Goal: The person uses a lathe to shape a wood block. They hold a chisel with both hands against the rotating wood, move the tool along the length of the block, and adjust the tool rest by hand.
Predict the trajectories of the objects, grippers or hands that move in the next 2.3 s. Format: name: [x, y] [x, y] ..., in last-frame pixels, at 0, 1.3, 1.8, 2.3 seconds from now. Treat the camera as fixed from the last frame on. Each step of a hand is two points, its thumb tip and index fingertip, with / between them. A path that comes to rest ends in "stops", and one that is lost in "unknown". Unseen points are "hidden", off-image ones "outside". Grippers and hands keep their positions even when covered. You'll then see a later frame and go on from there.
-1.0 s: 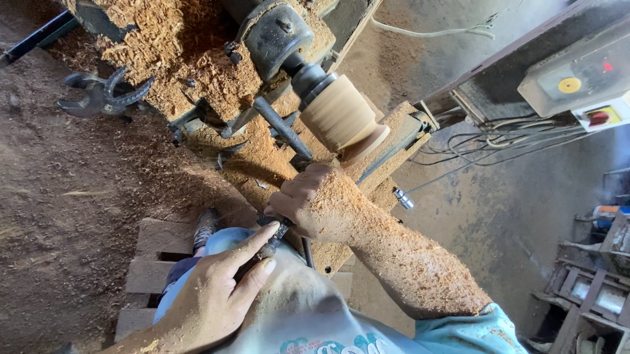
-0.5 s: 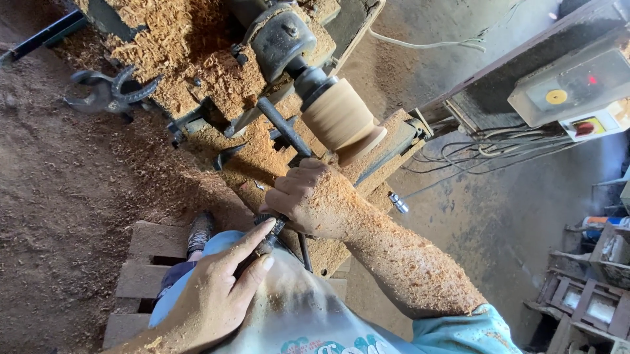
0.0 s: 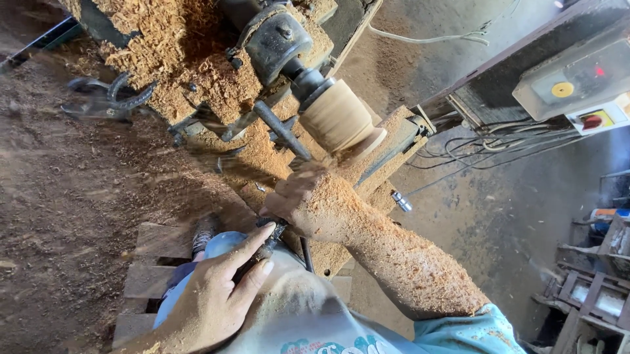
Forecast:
right hand: [321, 173]/[322, 165] [283, 199]/[300, 202] [259, 215]/[286, 215] [264, 223]/[271, 213]

